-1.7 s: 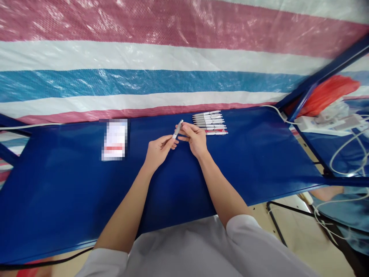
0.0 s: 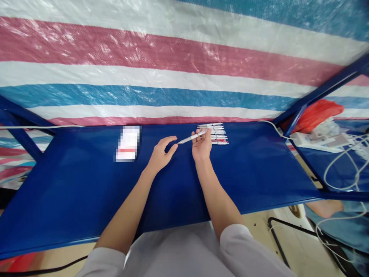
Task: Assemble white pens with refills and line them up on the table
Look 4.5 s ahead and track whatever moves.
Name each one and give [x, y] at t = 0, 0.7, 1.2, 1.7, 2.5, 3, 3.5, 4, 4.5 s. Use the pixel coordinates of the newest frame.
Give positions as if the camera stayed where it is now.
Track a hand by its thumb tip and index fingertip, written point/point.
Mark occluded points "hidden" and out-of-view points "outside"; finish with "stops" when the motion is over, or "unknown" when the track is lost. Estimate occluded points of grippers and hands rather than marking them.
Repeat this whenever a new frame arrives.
right hand: [210, 129]/[206, 129] [210, 133]/[205, 137] stops

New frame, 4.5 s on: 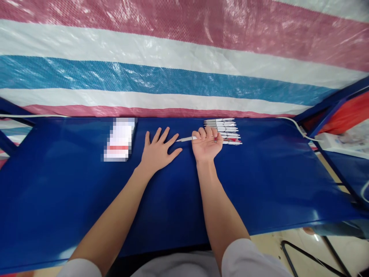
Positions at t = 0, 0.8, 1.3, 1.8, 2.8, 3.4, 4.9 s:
white pen with grey grip: [195, 138] [195, 138] [197, 139] [195, 142] hidden [213, 149] [222, 144]
right hand: [218, 131]/[215, 138] [218, 132]/[214, 138] [227, 131]/[216, 139] [225, 133]/[213, 141] [188, 151]/[180, 148] [215, 153]/[208, 151] [222, 148]/[214, 146]

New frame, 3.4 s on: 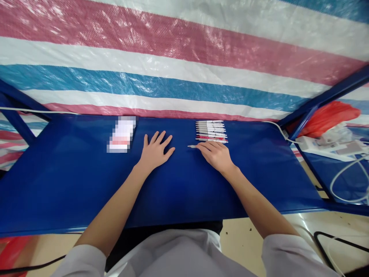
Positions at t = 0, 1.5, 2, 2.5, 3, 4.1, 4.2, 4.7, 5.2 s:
white pen with grey grip: [202, 146] [210, 142] [212, 144] stops
left hand: [173, 148]/[172, 136] [174, 149]/[173, 138] [169, 145]/[169, 136] [163, 144]/[165, 134] unknown
right hand: [202, 149]/[197, 147] [209, 145]/[202, 143] [184, 145]/[179, 139] [171, 144]/[171, 134] [171, 144]/[171, 135] [174, 141]/[173, 133] [176, 140]/[175, 132] [209, 129]/[207, 122] [210, 126]/[206, 121]

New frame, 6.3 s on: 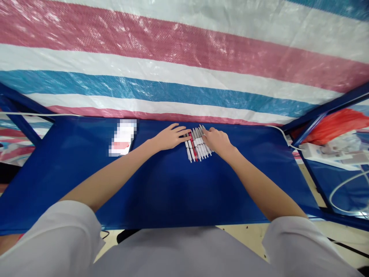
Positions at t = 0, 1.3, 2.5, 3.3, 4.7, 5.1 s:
white pen with grey grip: [188, 150] hidden hidden [169, 128] [165, 125] [170, 124]
bunch of white pens: [198, 145] [186, 143] [186, 142] [174, 139] stops
left hand: [181, 139]/[191, 140] [195, 156]/[184, 136] [194, 156]/[185, 135] [170, 153]/[178, 137] [173, 149]/[178, 131] [176, 148]/[180, 131]
right hand: [205, 135]/[204, 132] [202, 138]/[199, 131] [201, 140]/[194, 133] [189, 146]/[188, 134] [184, 146]/[182, 134] [186, 144]/[186, 134]

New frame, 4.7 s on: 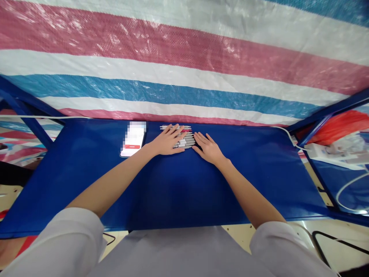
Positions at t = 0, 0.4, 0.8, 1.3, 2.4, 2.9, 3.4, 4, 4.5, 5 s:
left hand: [184, 150]/[187, 133] [186, 148]/[190, 132] [187, 149]/[191, 131] [179, 149]/[181, 135] [168, 167]/[167, 154] [169, 167]/[167, 154] [171, 162]/[172, 152] [179, 151]/[183, 148] stops

